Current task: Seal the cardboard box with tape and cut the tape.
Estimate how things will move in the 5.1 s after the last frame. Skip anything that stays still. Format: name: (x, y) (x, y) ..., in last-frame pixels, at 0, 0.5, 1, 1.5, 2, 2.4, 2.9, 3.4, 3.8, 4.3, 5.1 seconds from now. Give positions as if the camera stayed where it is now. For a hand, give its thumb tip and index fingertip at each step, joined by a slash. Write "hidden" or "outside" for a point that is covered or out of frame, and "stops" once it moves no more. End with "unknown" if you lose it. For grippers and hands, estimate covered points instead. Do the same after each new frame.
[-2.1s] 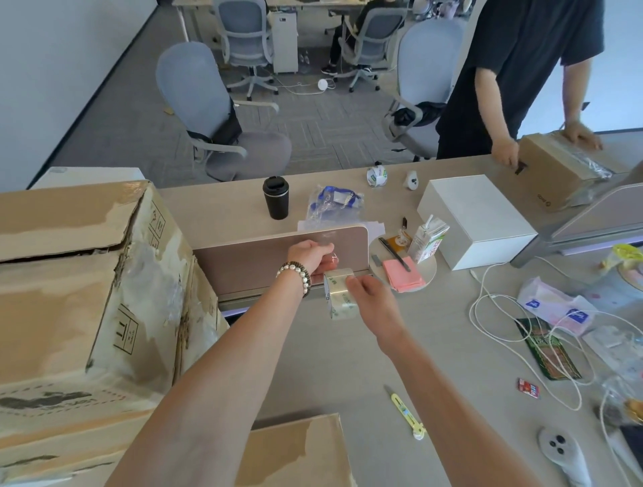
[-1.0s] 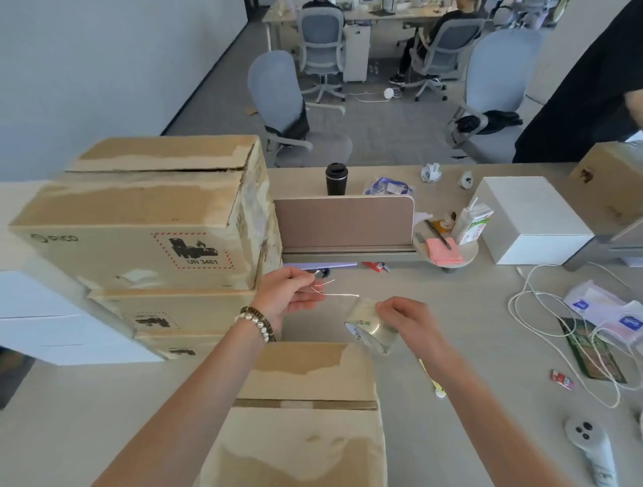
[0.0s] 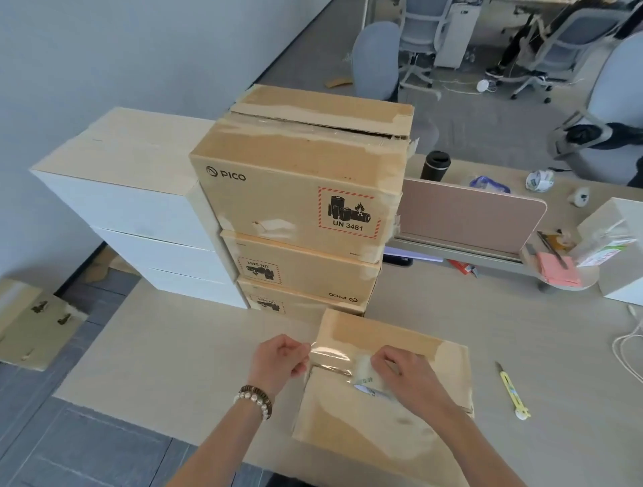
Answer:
clear packing tape roll: (369, 376) (355, 370) (353, 372) (365, 375) (365, 376) (366, 376) (366, 377) (361, 372) (365, 372) (393, 380) (437, 388)
left hand: (308, 348)/(302, 355) (298, 344)/(290, 354) (291, 348)/(293, 352) (285, 344)/(286, 352) (294, 354)/(296, 363) (308, 360)/(306, 370) (302, 370)/(301, 362) (346, 392)/(321, 321) (351, 394)/(323, 322) stops
right hand: (377, 358)/(376, 374) (346, 354)/(365, 372) (351, 355)/(377, 380) (353, 360)/(384, 381) (352, 357)/(381, 379) (353, 360)/(382, 380) (353, 359)/(383, 377) (353, 358)/(380, 377) (360, 360)/(368, 372) (393, 366)/(405, 388) (420, 372)/(445, 391)

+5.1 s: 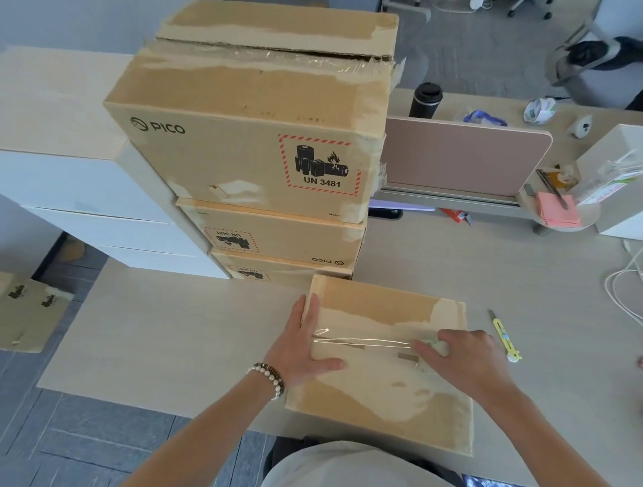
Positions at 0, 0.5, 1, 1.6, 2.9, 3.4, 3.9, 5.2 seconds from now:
clear packing tape roll: (432, 350) (431, 351) (444, 356) (475, 365) (496, 370) (500, 376) (497, 376) (470, 377)
left hand: (347, 364)/(313, 293) (372, 370)/(341, 303) (402, 381)/(369, 312) (405, 380)/(371, 311) (454, 385)/(409, 316) (452, 384)/(418, 317) (482, 401)/(467, 333) (437, 395)/(423, 329)
right hand: (413, 336)/(440, 353) (424, 331)/(451, 357) (434, 353)/(451, 361) (469, 347)/(499, 377) (496, 356)/(517, 374) (487, 362)/(520, 380) (494, 364)/(517, 383) (467, 373)/(484, 382)

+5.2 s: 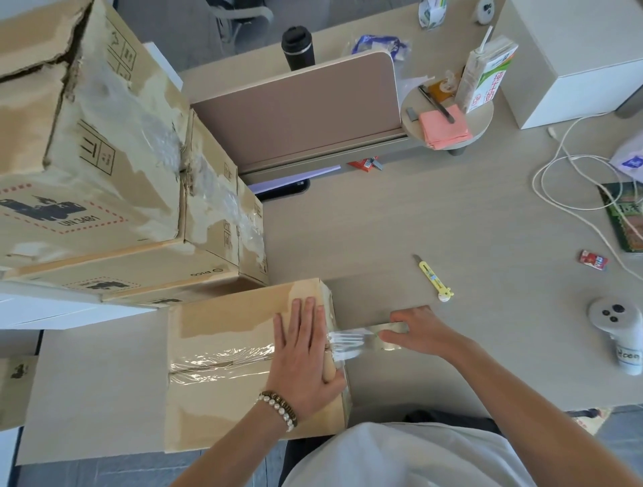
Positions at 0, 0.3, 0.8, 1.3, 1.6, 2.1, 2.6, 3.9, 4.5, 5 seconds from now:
yellow utility knife: (433, 278) (433, 278) (433, 278) (433, 278) (433, 278) (432, 272) (430, 285) (362, 340) (358, 334) (364, 343)
left hand: (342, 371)/(318, 309) (344, 367)/(318, 309) (344, 350)/(324, 306) (377, 326)/(377, 316) (380, 338)/(382, 330) (379, 339)/(381, 329) (379, 339)/(383, 330) (379, 336)/(381, 328) (375, 332)/(376, 326) (376, 336)/(376, 327)
right hand: (382, 334)/(403, 337) (382, 336)/(404, 334) (389, 336)/(396, 312) (391, 332)/(402, 315) (396, 334)/(407, 317) (439, 280)/(445, 274) (447, 302)/(436, 287) (376, 355)/(371, 335) (371, 350)/(366, 334) (380, 357)/(370, 340)

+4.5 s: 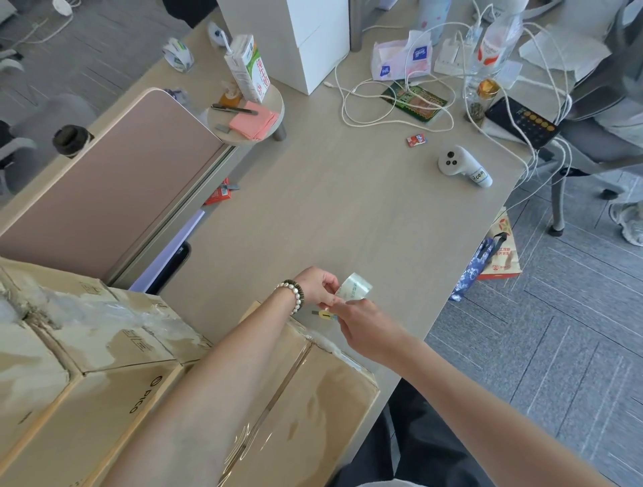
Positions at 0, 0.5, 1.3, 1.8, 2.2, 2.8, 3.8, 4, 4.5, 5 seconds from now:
clear packing tape roll: (353, 289) (354, 289) (356, 292) (351, 288) (351, 286) (347, 289) (307, 259) (294, 255) (237, 204) (194, 169)
yellow utility knife: (325, 313) (335, 315) (348, 333) (395, 287) (374, 258) (368, 253) stops
left hand: (338, 303)/(334, 297) (340, 305)/(335, 298) (344, 305)/(339, 297) (337, 299)/(336, 293) (338, 297)/(337, 289) (337, 299)/(330, 290) (278, 251)/(271, 252) (262, 246)/(255, 245) (197, 181)/(199, 178) (155, 136)/(147, 139)
right hand: (344, 315)/(331, 309) (354, 313)/(338, 309) (364, 325)/(357, 332) (404, 287)/(397, 285) (388, 267)/(384, 262) (342, 281)/(343, 274) (301, 253)/(335, 252) (287, 250)/(319, 250) (232, 192)/(261, 196) (190, 156)/(223, 163)

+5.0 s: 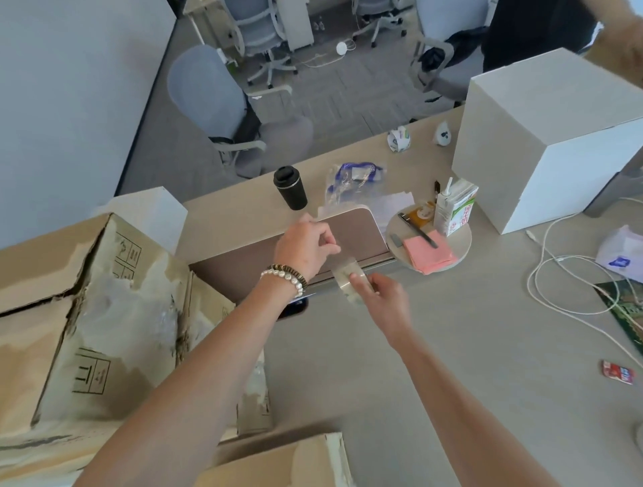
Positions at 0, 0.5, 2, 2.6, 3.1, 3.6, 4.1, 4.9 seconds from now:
clear packing tape roll: (351, 280) (340, 262) stops
left hand: (339, 247)/(331, 249) (330, 227)/(322, 230) (325, 238)/(319, 216) (320, 419)/(309, 374) outside/(313, 475) outside/(313, 479) outside/(312, 478) outside
right hand: (354, 275)/(376, 298) (341, 254)/(362, 278) (340, 248)/(342, 259) (367, 385)/(362, 385) outside outside outside outside

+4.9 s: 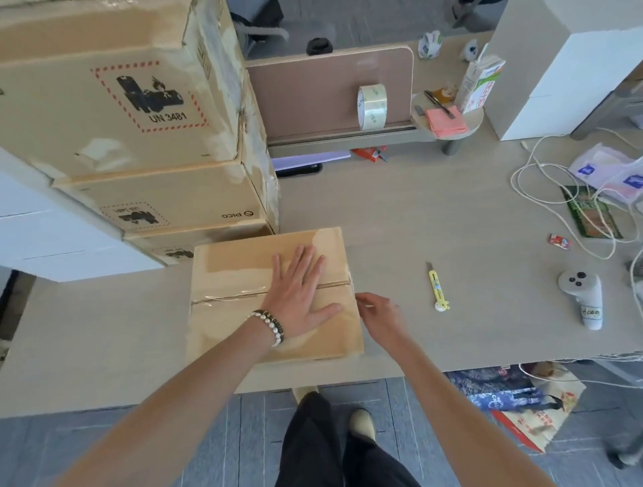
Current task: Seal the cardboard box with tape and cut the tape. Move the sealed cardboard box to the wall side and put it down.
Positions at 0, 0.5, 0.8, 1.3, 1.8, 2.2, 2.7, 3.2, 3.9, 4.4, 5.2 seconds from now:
small brown cardboard box: (272, 295) (279, 288) (277, 287) (281, 291) (243, 315) (167, 342) (23, 404) outside outside outside outside
left hand: (340, 306)/(320, 256) (241, 363)/(183, 328) (226, 382)/(202, 357) (244, 389)/(226, 363) (204, 429)/(184, 402) (116, 466)/(90, 445) outside outside outside outside outside
right hand: (359, 301)/(349, 297) (353, 369)/(348, 318) (328, 367)/(344, 313) (330, 365)/(345, 307) (282, 391)/(287, 332) (183, 403)/(186, 344) outside outside outside outside outside

